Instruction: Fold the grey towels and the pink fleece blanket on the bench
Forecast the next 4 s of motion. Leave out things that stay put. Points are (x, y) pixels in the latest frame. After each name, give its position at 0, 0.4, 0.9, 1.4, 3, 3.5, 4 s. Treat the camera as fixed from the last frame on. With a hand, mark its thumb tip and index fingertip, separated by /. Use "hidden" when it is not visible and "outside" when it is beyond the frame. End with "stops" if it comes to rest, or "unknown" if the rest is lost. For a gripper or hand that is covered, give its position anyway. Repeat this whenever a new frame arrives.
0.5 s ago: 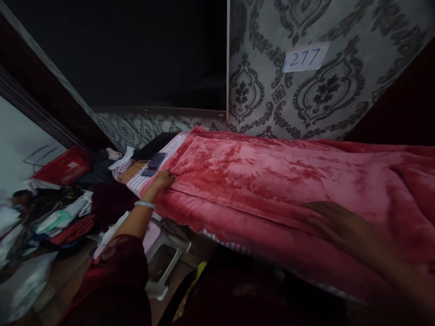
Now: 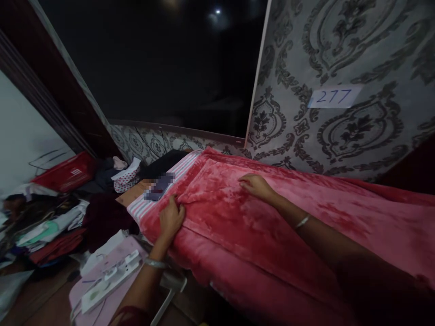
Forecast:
pink fleece blanket: (316, 226) (298, 206) (292, 194) (291, 194) (345, 244) (350, 241) (314, 210)
left hand: (181, 205)/(176, 196) (180, 208)/(176, 198) (181, 208)/(176, 200) (180, 206)/(175, 199) (185, 197)/(180, 199) (194, 186)/(186, 189) unknown
right hand: (241, 183)/(236, 183) (218, 167)/(221, 169) (219, 159)/(219, 162) (214, 160)/(216, 162) unknown

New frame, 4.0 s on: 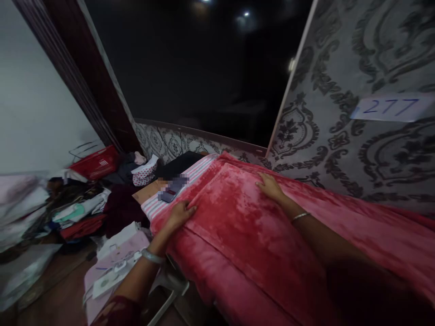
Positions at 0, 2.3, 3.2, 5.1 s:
pink fleece blanket: (347, 240) (316, 231) (355, 240) hidden

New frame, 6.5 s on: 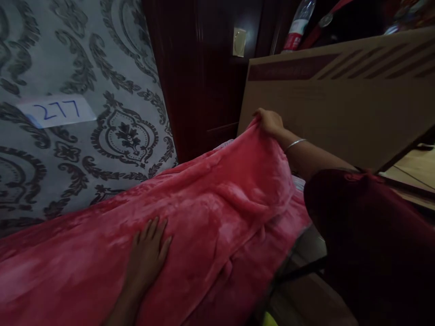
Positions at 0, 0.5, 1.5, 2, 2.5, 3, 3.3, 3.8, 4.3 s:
pink fleece blanket: (126, 249) (127, 242) (141, 237) (139, 232) (138, 233) (138, 231) (135, 232) (139, 232) (148, 234)
left hand: (166, 237)/(165, 221) (161, 246)/(166, 225) (165, 231)/(164, 217) (165, 231)/(164, 217) (165, 231)/(164, 217) (165, 231)/(165, 216) (166, 231)/(165, 217) (168, 239)/(170, 223) (194, 206)/(197, 203)
right hand: (257, 119)/(252, 116) (236, 139)/(234, 136) (246, 170)/(242, 163) (274, 184)/(270, 182) (288, 164)/(284, 153) (290, 186)/(293, 186) (305, 181)/(301, 177) (300, 185)/(297, 181) (236, 161)/(235, 165)

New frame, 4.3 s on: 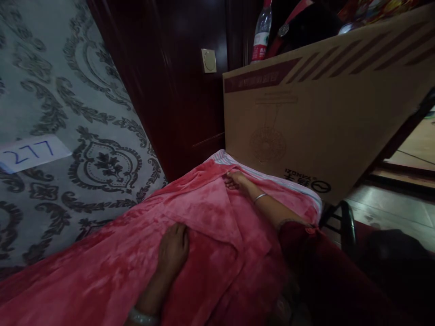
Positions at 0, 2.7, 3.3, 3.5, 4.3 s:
pink fleece blanket: (133, 272) (150, 259) (152, 269) (154, 262) (146, 273)
left hand: (183, 231)/(187, 227) (186, 229)/(187, 221) (220, 258)/(224, 258) (212, 256)/(215, 254) (211, 273)/(217, 272)
right hand: (226, 174)/(225, 179) (284, 199)/(287, 190) (290, 199)/(287, 186) (288, 200)/(284, 186) (289, 193)/(296, 194)

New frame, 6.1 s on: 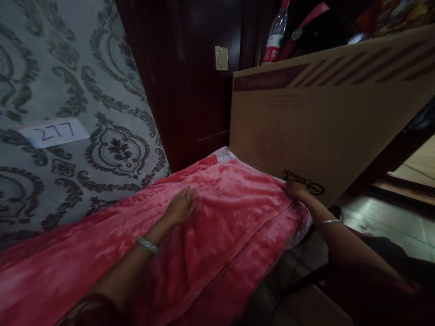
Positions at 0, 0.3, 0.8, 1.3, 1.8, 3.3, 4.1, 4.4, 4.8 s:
pink fleece blanket: (126, 254) (140, 233) (138, 226) (141, 226) (143, 227) (162, 219) (152, 251) (151, 251) (125, 265)
left hand: (194, 206)/(195, 192) (201, 205)/(202, 194) (202, 207)/(202, 195) (201, 206)/(203, 195) (201, 206)/(203, 193) (205, 201)/(203, 191) (256, 225)/(257, 222) (260, 231)/(263, 229) (204, 249)/(207, 230)
right hand: (284, 192)/(282, 189) (263, 175)/(267, 178) (232, 160)/(234, 163) (229, 165)/(230, 164) (234, 154)/(235, 153) (271, 179)/(278, 182) (284, 183)/(285, 184) (286, 185)/(286, 185) (268, 186)/(268, 176)

